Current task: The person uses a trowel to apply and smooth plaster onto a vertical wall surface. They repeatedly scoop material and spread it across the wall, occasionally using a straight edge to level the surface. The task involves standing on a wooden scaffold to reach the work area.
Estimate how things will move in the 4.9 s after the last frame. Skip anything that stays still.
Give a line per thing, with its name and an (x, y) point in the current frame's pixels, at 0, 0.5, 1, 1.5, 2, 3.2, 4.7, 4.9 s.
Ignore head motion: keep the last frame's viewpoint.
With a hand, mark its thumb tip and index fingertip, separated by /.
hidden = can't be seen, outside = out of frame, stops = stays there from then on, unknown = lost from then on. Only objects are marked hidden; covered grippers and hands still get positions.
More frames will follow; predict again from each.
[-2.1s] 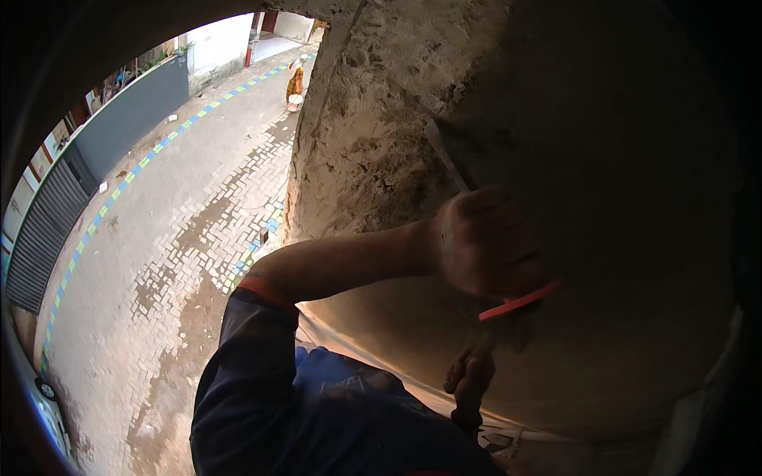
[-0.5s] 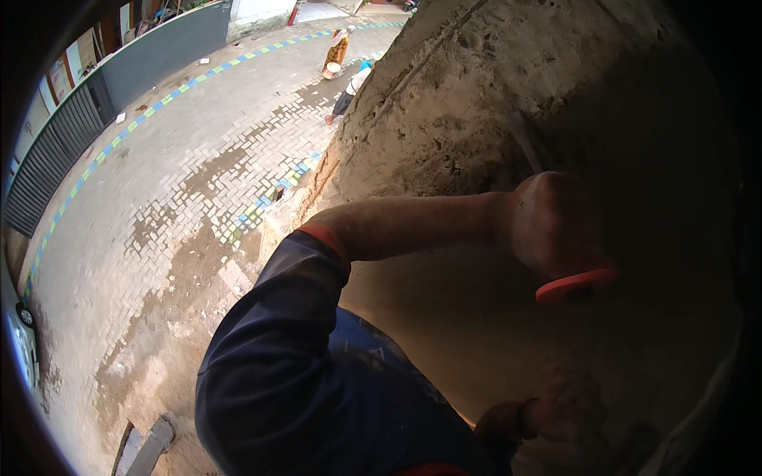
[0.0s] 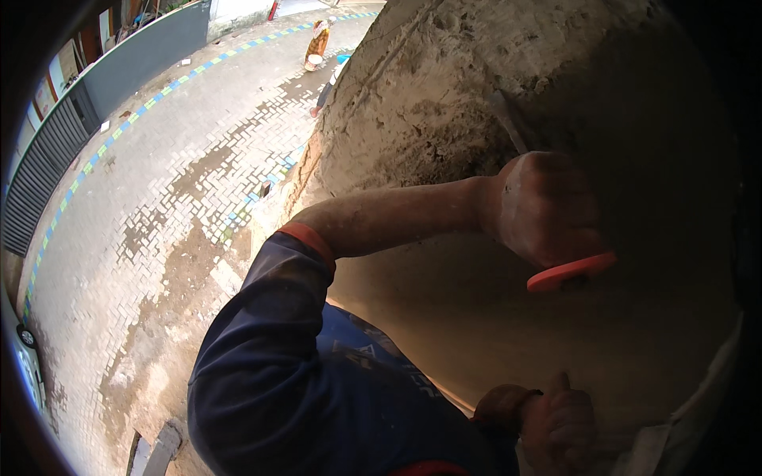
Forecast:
steel chisel with orange hand guard: (542, 202) (545, 200) (545, 195) (545, 191) (549, 178) (533, 174) (524, 164) (517, 154)
club hammer with wooden handle: (574, 450) (564, 448) (558, 429) (567, 364) (566, 318) (580, 424) (559, 360) (599, 360)
left hand: (583, 267)/(574, 238) (584, 253)/(576, 234) (581, 251)/(575, 230) (583, 243)/(583, 227) (584, 241)/(582, 218) (562, 227)/(559, 206) (556, 212)/(559, 193) (554, 213)/(558, 192)
right hand: (558, 431)/(556, 413) (562, 443)/(559, 417) (551, 421)/(555, 400) (552, 383)/(549, 362) (545, 362)/(543, 339) (567, 425)/(573, 395) (529, 339)/(524, 317) (555, 350)/(547, 331)

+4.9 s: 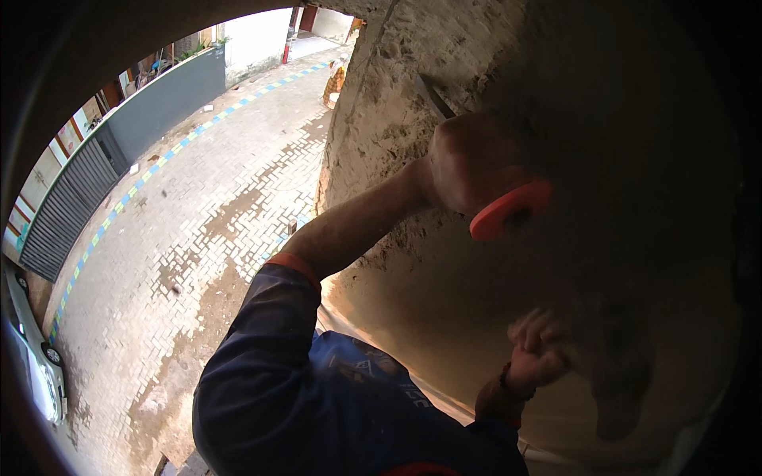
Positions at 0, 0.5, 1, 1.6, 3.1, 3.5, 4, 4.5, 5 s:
steel chisel with orange hand guard: (474, 155) (471, 156) (461, 151) (471, 153) (451, 182) (473, 150) (443, 118) (460, 148) (451, 137)
club hammer with wooden handle: (605, 367) (617, 407) (597, 434) (556, 430) (592, 362) (577, 413) (580, 413) (554, 429) (573, 428)
left hand: (527, 207)/(524, 183) (521, 204)/(509, 179) (509, 202)/(504, 180) (521, 205)/(511, 177) (499, 229)/(483, 207) (529, 214)/(504, 181) (509, 172)/(499, 153) (516, 212)/(495, 185) (513, 204)/(500, 178)
right hand: (550, 358)/(543, 338) (567, 386)/(558, 355) (561, 405)/(556, 372) (535, 408)/(540, 371) (548, 352)/(530, 320) (550, 415)/(539, 370) (527, 376)/(525, 350) (530, 442)/(535, 400) (518, 375)/(514, 360)

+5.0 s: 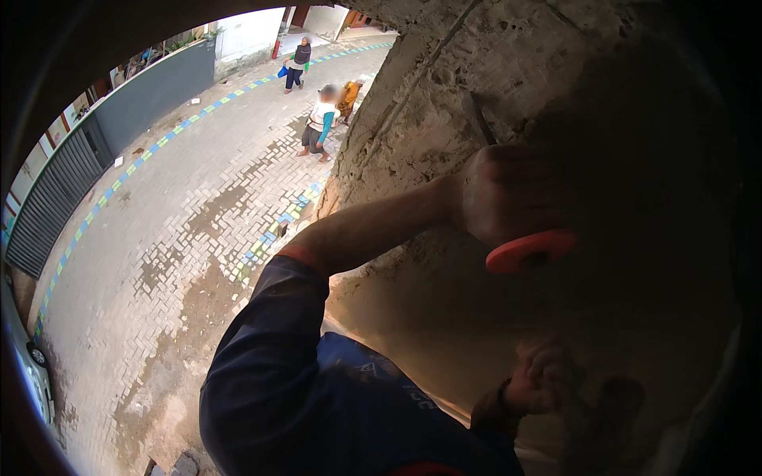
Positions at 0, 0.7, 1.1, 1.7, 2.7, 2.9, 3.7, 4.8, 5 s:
steel chisel with orange hand guard: (506, 184) (513, 190) (509, 185) (475, 125) (493, 168) (496, 173) (429, 111) (475, 119) (469, 114)
club hammer with wooden handle: (589, 422) (551, 400) (551, 426) (519, 244) (564, 356) (552, 426) (550, 346) (575, 283) (525, 219)
left hand: (555, 251)/(547, 228) (550, 255)/(540, 228) (551, 243)/(541, 221) (525, 181)/(515, 160) (543, 223)/(537, 199) (537, 233)/(534, 204) (474, 132)/(457, 115) (514, 151)/(504, 134) (500, 142)/(497, 125)
right hand: (545, 385)/(538, 372) (521, 367)/(517, 355) (542, 376)/(531, 366) (499, 291)/(496, 310) (528, 348)/(527, 329) (534, 410)/(534, 372) (551, 307)/(531, 306) (568, 303)/(558, 270) (507, 216)/(506, 214)

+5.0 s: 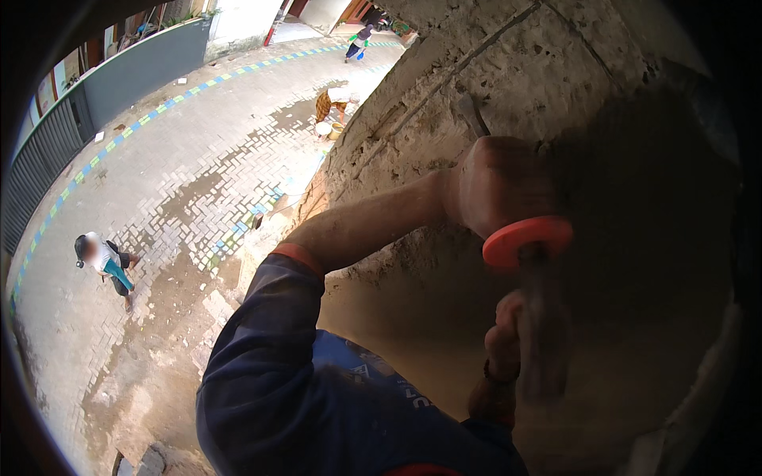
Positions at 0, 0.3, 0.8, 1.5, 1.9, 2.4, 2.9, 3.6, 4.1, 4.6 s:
steel chisel with orange hand guard: (500, 181) (485, 165) (506, 173) (492, 193) (496, 180) (478, 136) (387, 276) (337, 323) (574, 332) (593, 296)
club hammer with wooden handle: (538, 337) (558, 419) (580, 390) (529, 340) (525, 313) (506, 254) (420, 335) (414, 351) (410, 361) (586, 446)
left hand: (542, 243)/(545, 214) (526, 224)/(530, 200) (543, 229)/(536, 204) (521, 231)/(516, 219) (520, 220)/(519, 206) (522, 172)/(508, 154) (412, 305)/(415, 282) (358, 345)/(358, 324) (591, 369)/(598, 366) (610, 342)/(600, 332)
right hand: (516, 335)/(513, 320) (537, 416)/(542, 378) (558, 378)/(552, 346) (496, 324)/(498, 320) (516, 338)/(514, 327) (495, 288)/(494, 298) (409, 346)/(417, 338) (369, 396)/(369, 375) (412, 367)/(400, 372) (569, 438)/(557, 415)

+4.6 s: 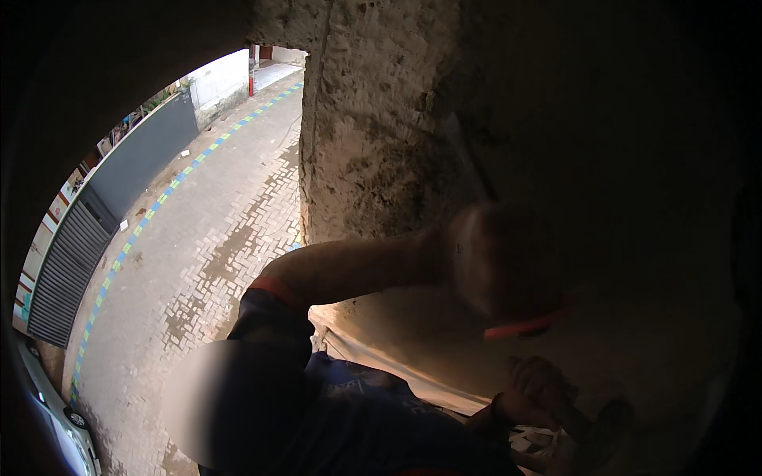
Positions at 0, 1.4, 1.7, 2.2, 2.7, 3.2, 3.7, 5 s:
steel chisel with orange hand guard: (500, 238) (495, 247) (504, 250) (504, 241) (507, 233) (505, 224) (471, 212) (546, 212)
club hammer with wooden handle: (586, 428) (553, 366) (564, 407) (548, 364) (561, 354) (563, 368) (542, 321) (590, 382)
left hand: (554, 290)/(531, 280) (549, 279)/(542, 269) (545, 298)/(543, 282) (548, 281)/(548, 269) (556, 274)/(550, 268) (551, 260)/(555, 248) (532, 238)/(537, 224) (590, 262)/(603, 247)
right hand: (560, 419)/(540, 392) (517, 367)/(513, 346) (531, 404)/(523, 372) (535, 410)/(528, 379) (521, 359)/(517, 343) (534, 368)/(526, 356) (512, 335)/(502, 330) (563, 374)/(554, 360)

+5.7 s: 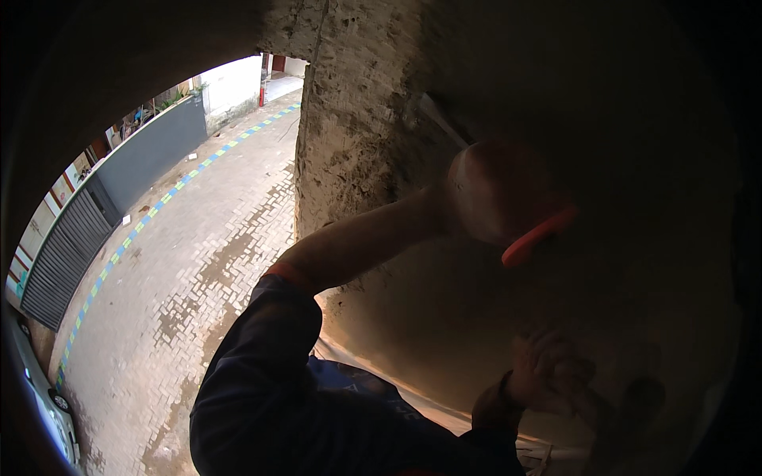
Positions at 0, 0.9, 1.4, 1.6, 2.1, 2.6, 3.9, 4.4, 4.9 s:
steel chisel with orange hand guard: (492, 178) (510, 177) (495, 213) (501, 174) (495, 151) (489, 140) (508, 149) (463, 206) (327, 329)
club hammer with wooden handle: (610, 416) (572, 441) (601, 423) (603, 424) (614, 351) (629, 351) (603, 302) (556, 323) (382, 344)
left hand: (543, 225)/(552, 204) (565, 219)/(558, 205) (556, 247)/(562, 230) (567, 219)/(572, 203) (559, 196)/(565, 170) (561, 187)/(565, 159) (564, 189)/(561, 171) (510, 240)/(517, 223) (332, 344)/(331, 335)
right hand: (555, 373)/(542, 356) (558, 435)/(548, 391) (555, 418)/(553, 365) (561, 433)/(560, 368) (558, 344)/(550, 337) (569, 356)/(564, 337) (557, 318)/(540, 306) (518, 331)/(498, 321) (385, 367)/(392, 367)

